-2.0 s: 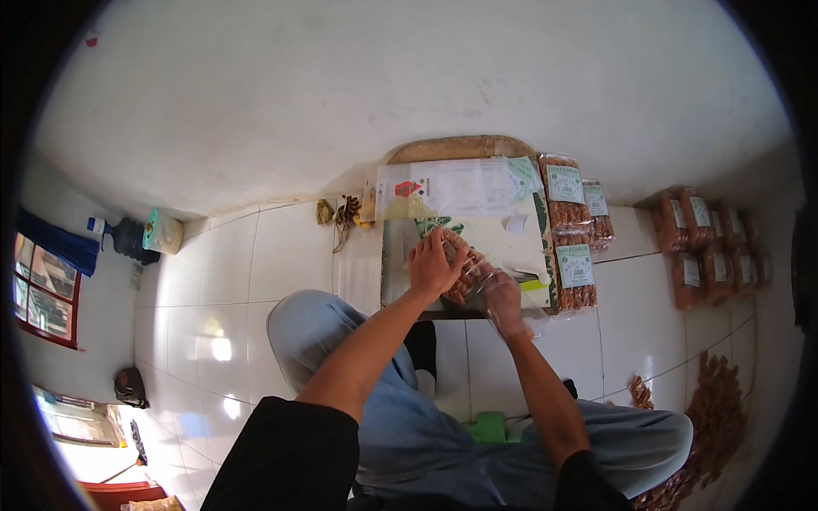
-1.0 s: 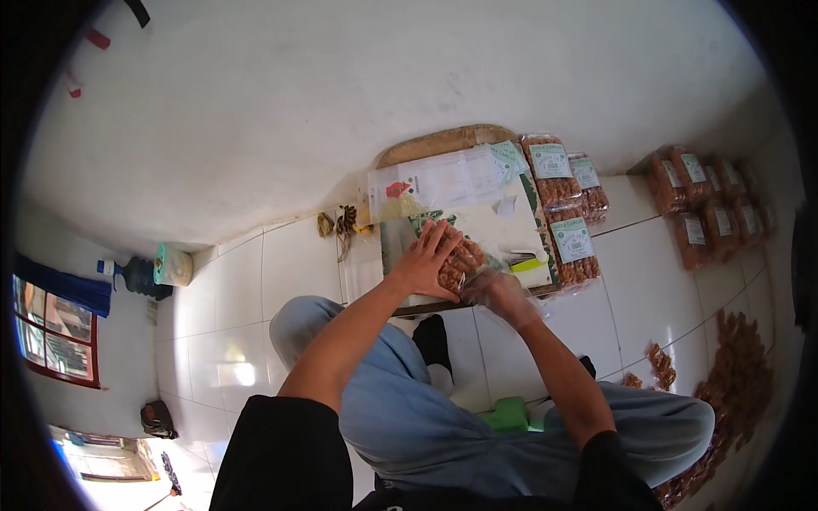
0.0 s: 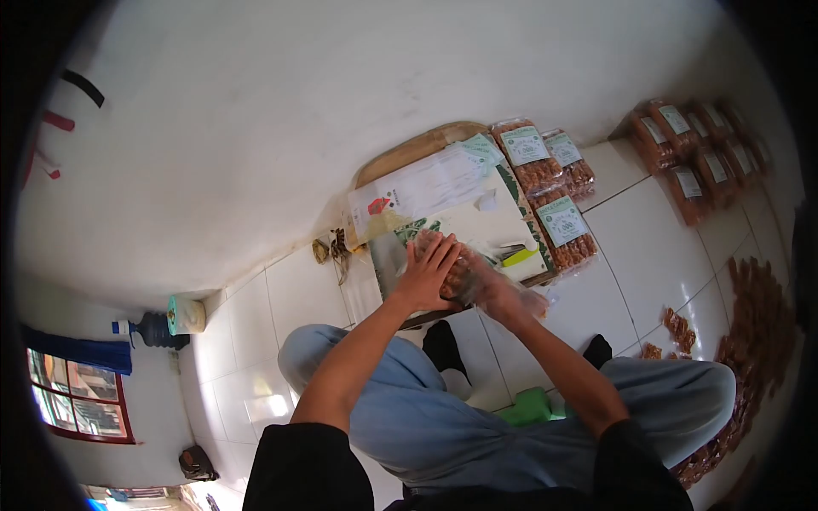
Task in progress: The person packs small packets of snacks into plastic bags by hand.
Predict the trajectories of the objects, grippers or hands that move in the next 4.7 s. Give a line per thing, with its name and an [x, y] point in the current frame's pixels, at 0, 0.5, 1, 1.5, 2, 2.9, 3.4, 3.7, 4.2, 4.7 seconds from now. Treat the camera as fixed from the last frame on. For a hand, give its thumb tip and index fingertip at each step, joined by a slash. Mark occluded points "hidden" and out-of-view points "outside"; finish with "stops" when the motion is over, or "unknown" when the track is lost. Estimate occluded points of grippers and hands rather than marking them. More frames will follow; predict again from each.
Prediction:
clear plastic bag of snack packets: [455, 273] [455, 270] [461, 271] [451, 267] [446, 264] [450, 259] [443, 261] [442, 262] [442, 262] [433, 265]
left hand: [456, 308]/[455, 245] [453, 309]/[452, 235] [460, 309]/[475, 243] [444, 301]/[447, 229] [436, 251]/[406, 216] [415, 242]/[410, 247] [410, 244]/[406, 246] [407, 243]/[406, 247] [408, 240]/[404, 240] [528, 334]/[507, 320]
right hand: [475, 288]/[471, 254] [516, 298]/[498, 271] [516, 326]/[515, 315] [543, 283]/[541, 288] [567, 266]/[553, 282] [551, 296]/[537, 284] [555, 272]/[556, 261] [520, 241]/[517, 220] [556, 311]/[547, 311] [512, 296]/[495, 287]

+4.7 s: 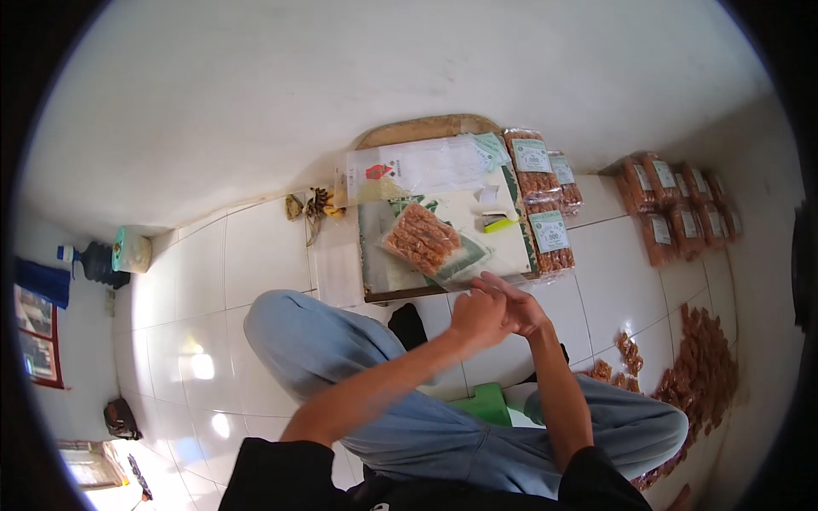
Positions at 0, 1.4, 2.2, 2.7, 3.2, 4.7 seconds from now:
bunch of small snack packets: hidden hidden hidden [583, 384] [586, 365] [576, 358]
left hand: [515, 324]/[495, 308] [457, 256]/[435, 244] [420, 232]/[396, 215] [488, 234]/[464, 202] [494, 237]/[475, 207] [484, 221]/[462, 191]
right hand: [503, 287]/[483, 276] [479, 251]/[454, 239] [547, 306]/[526, 298] [594, 373]/[617, 360] [577, 354]/[611, 350] [593, 362]/[601, 357]

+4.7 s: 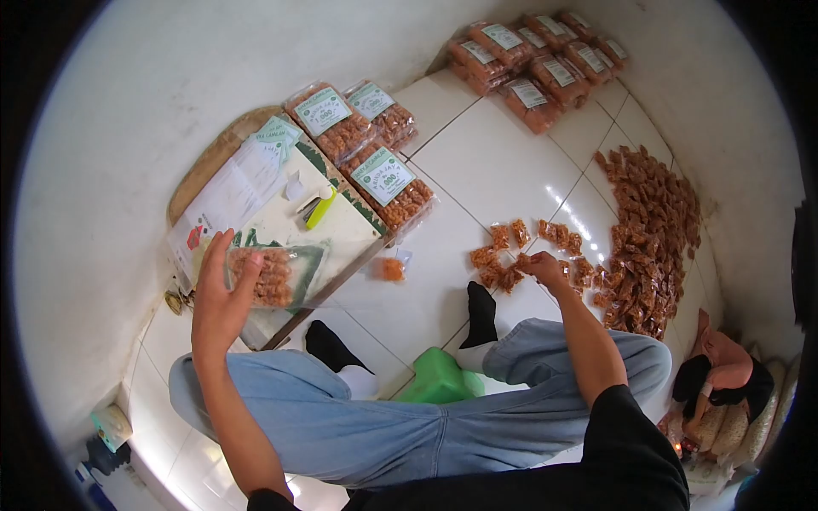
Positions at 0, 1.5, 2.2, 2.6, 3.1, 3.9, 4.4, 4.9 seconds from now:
bunch of small snack packets: [501, 275] [492, 276] [492, 276] [498, 243] [488, 260] [503, 295] [476, 248] [423, 325]
left hand: [255, 258]/[230, 233] [243, 263]/[218, 238] [230, 271]/[202, 247] [230, 278]/[208, 256] [244, 290]/[222, 267] [267, 282]/[243, 255] [359, 289]/[335, 254] [398, 303]/[426, 291]
right hand: [522, 269]/[530, 258] [511, 301]/[510, 265] [508, 310]/[505, 293] [491, 252]/[500, 224] [506, 278]/[482, 263] [495, 316]/[492, 284] [465, 271]/[477, 222] [415, 356]/[430, 304]

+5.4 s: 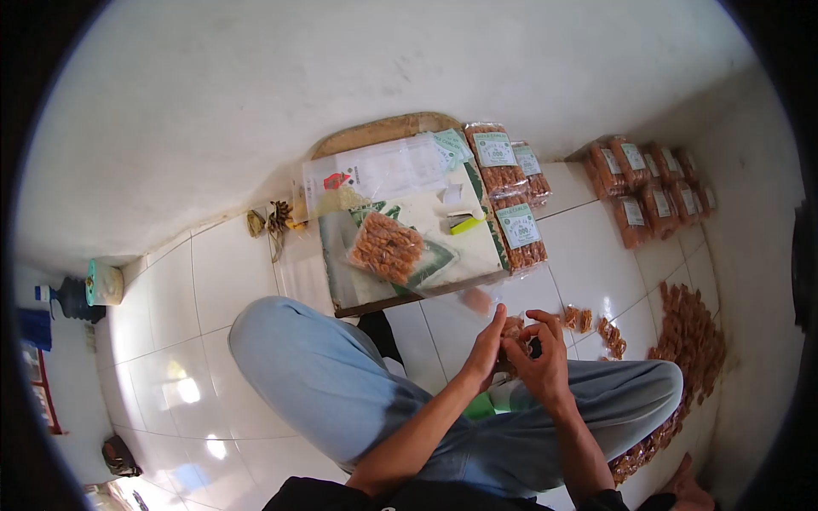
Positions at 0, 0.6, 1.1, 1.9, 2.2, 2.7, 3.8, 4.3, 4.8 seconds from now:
bunch of small snack packets: [516, 340] [517, 325] [518, 345] [500, 337] [505, 340] [512, 342] [505, 304] [512, 302] [517, 312]
left hand: [496, 306]/[524, 325] [495, 302]/[519, 311] [539, 360]/[515, 323] [513, 327]/[494, 316] [520, 335]/[501, 318] [502, 313]/[502, 316] [489, 322]/[480, 327] [486, 324]/[477, 330] [501, 323]/[489, 316]
right hand: [509, 344]/[524, 335] [514, 315]/[519, 306] [516, 369]/[518, 319] [502, 360]/[517, 318] [505, 361]/[524, 325] [504, 360]/[525, 321] [514, 302]/[502, 298] [532, 303]/[516, 298] [535, 317]/[516, 300]

